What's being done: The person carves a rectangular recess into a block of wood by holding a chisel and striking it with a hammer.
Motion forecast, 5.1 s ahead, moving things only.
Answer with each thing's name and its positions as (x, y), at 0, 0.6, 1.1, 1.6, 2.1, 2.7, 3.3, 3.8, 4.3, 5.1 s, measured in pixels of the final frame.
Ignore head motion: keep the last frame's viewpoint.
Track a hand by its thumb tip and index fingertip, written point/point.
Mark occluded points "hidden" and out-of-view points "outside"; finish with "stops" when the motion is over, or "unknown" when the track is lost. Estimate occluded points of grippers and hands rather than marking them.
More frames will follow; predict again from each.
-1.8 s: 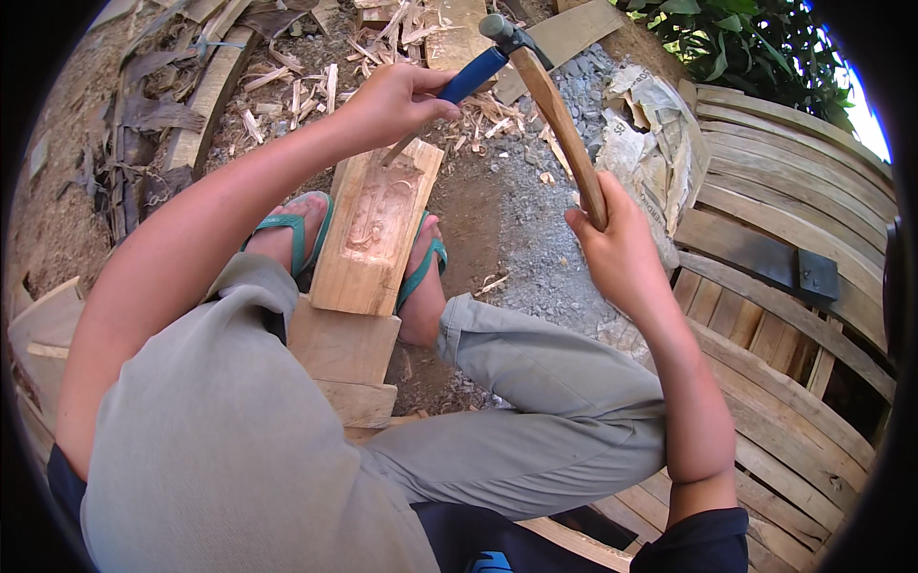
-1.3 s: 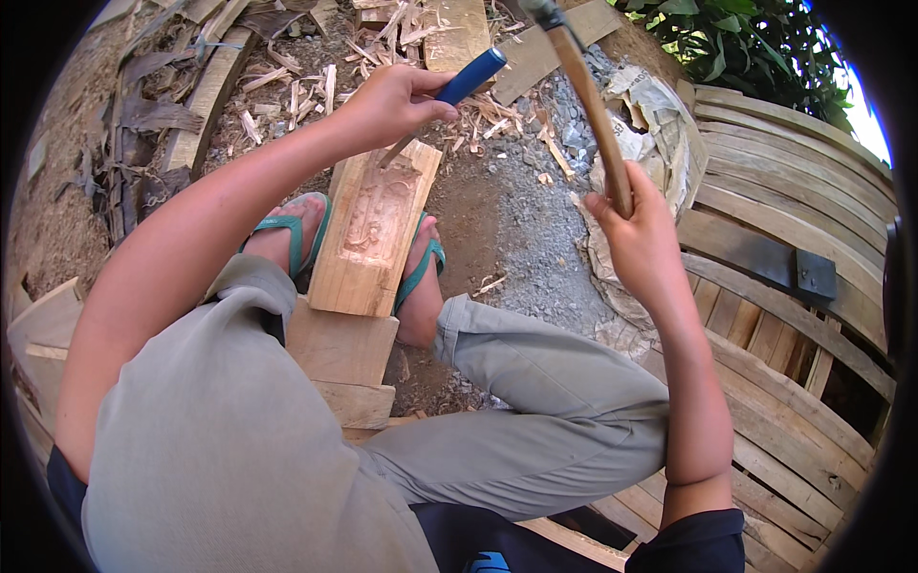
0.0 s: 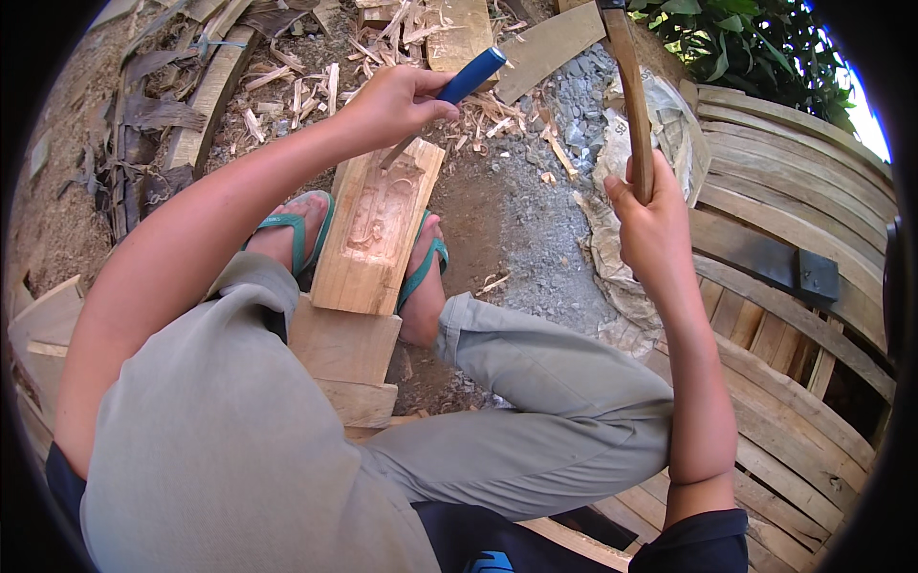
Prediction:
blue-handled chisel: (445, 102) (444, 104) (442, 105) (443, 103) (436, 104) (426, 99) (429, 91) (436, 85) (439, 98) (435, 101)
wooden-handled claw hammer: (633, 85) (566, 113) (613, 88) (625, 86) (555, 122) (576, 99) (574, 102) (559, 111) (598, 91) (568, 100)
left hand: (455, 113)/(463, 85) (457, 116)/(462, 87) (454, 116)/(458, 88) (456, 115)/(459, 90) (452, 109)/(452, 92) (440, 106)/(442, 83) (438, 94)/(446, 71) (443, 97)/(455, 66) (448, 115)/(463, 76) (443, 113)/(456, 78)
right hand: (609, 178)/(626, 177) (582, 202)/(597, 193) (600, 181)/(617, 179) (601, 179)/(617, 181) (568, 209)/(587, 205) (577, 187)/(601, 189) (574, 192)/(593, 192) (566, 203)/(580, 197) (587, 188)/(605, 183) (585, 187)/(602, 180)

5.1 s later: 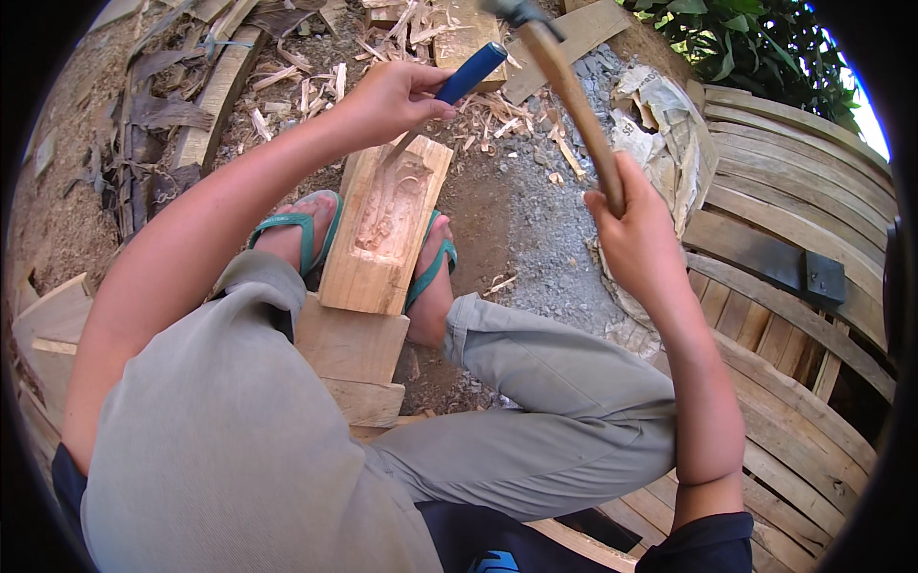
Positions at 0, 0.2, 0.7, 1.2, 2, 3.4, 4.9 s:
blue-handled chisel: (442, 102) (442, 103) (430, 102) (440, 93) (428, 102) (433, 97) (419, 97)
wooden-handled claw hammer: (575, 100) (590, 99) (608, 83) (596, 93) (558, 115) (600, 86) (588, 89)
left hand: (450, 114)/(463, 79) (453, 115)/(460, 80) (440, 114)/(447, 88) (450, 104)/(459, 78) (439, 110)/(450, 84) (441, 110)/(452, 76) (433, 115)/(434, 71)
right hand: (592, 188)/(609, 180) (593, 189)/(611, 180) (601, 174)/(620, 174) (593, 185)/(604, 174) (580, 203)/(599, 191) (591, 177)/(609, 175) (591, 194)/(607, 189)

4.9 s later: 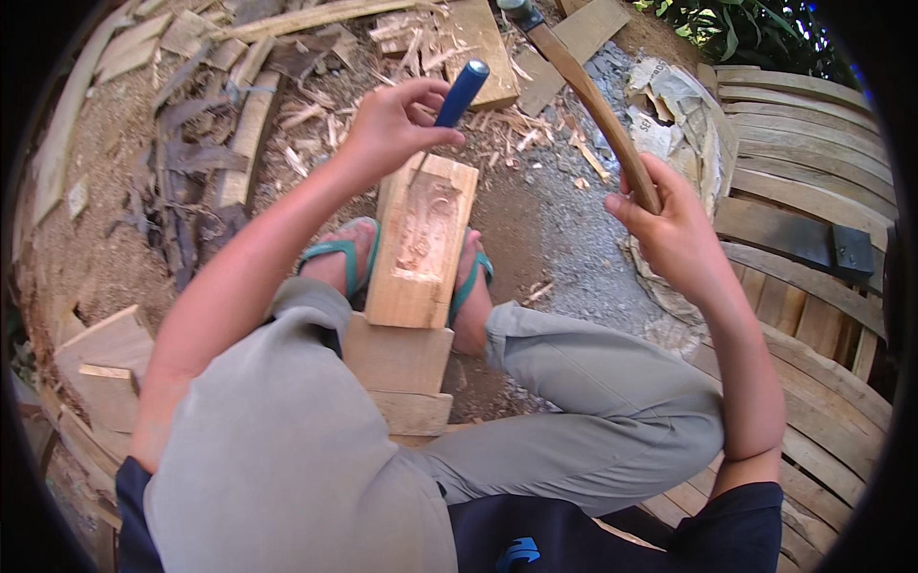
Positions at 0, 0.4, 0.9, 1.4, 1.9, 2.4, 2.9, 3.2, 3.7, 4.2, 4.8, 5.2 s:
blue-handled chisel: (443, 123) (433, 137) (424, 155) (420, 170) (423, 174) (424, 178) (417, 176) (414, 175) (422, 171) (432, 135) (450, 115) (453, 119)
wooden-handled claw hammer: (595, 100) (565, 64) (581, 122) (588, 122) (567, 149) (574, 143) (547, 194) (524, 192) (545, 173) (587, 179) (602, 162) (595, 162)
left hand: (458, 139)/(453, 97) (448, 149)/(448, 106) (433, 167)/(436, 129) (427, 183)/(432, 162) (434, 186)/(437, 161) (432, 191)/(437, 165) (423, 192)/(425, 165) (422, 188)/(420, 163) (429, 192)/(431, 169) (440, 140)/(446, 92) (450, 121)/(461, 74) (454, 122)/(467, 83)
right hand: (610, 200)/(625, 193) (585, 146)/(599, 128) (579, 185)/(581, 175) (584, 192)/(584, 176) (581, 220)/(580, 197) (584, 217)/(585, 198) (595, 220)/(595, 202) (576, 225)/(576, 218) (592, 226)/(595, 204) (607, 219)/(613, 201) (607, 200)/(618, 180) (603, 202)/(612, 181)

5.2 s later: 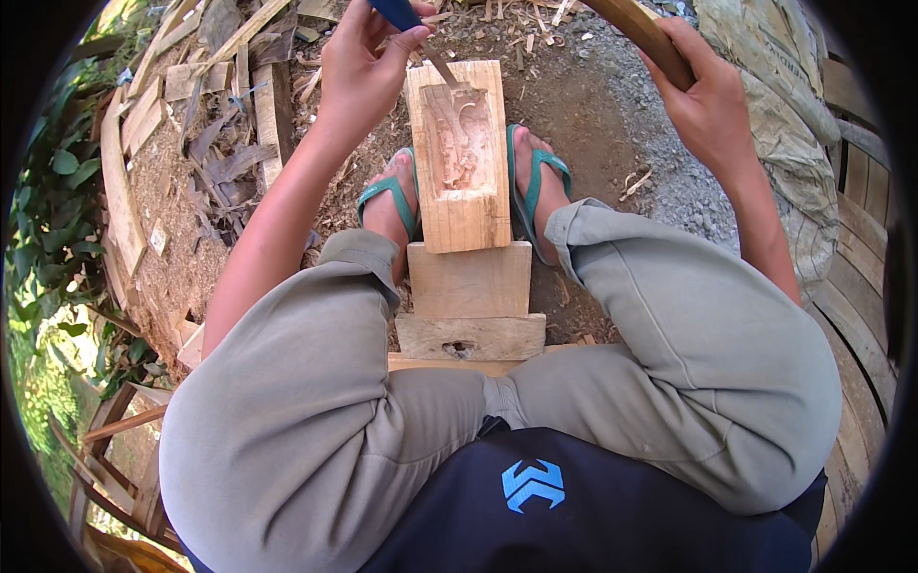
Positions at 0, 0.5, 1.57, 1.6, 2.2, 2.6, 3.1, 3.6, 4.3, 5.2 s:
blue-handled chisel: (413, 29) (415, 30) (444, 18) (445, 18) (442, 17) (448, 16) (453, 17) (454, 19) (456, 14) (465, 12)
wooden-handled claw hammer: (610, 6) outside outside outside outside outside outside outside outside hidden
left hand: (416, 31)/outside (416, 36)/(410, 2) (446, 22)/outside (448, 23)/outside (445, 18)/outside (452, 21)/outside (454, 23)/outside (459, 23)/outside (462, 20)/outside (476, 18)/outside
right hand: (646, 55)/(646, 24) (656, 37)/(652, 5) outside outside outside (635, 13)/outside outside (641, 35)/outside (664, 17)/outside outside

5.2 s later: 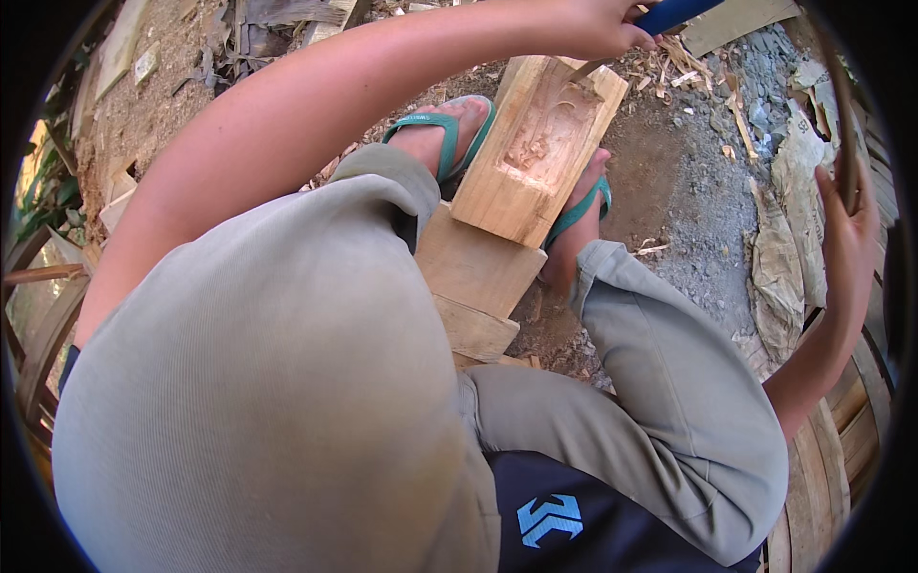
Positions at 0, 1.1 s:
right hand: (822, 163)/(836, 153) (840, 181)/(849, 187)

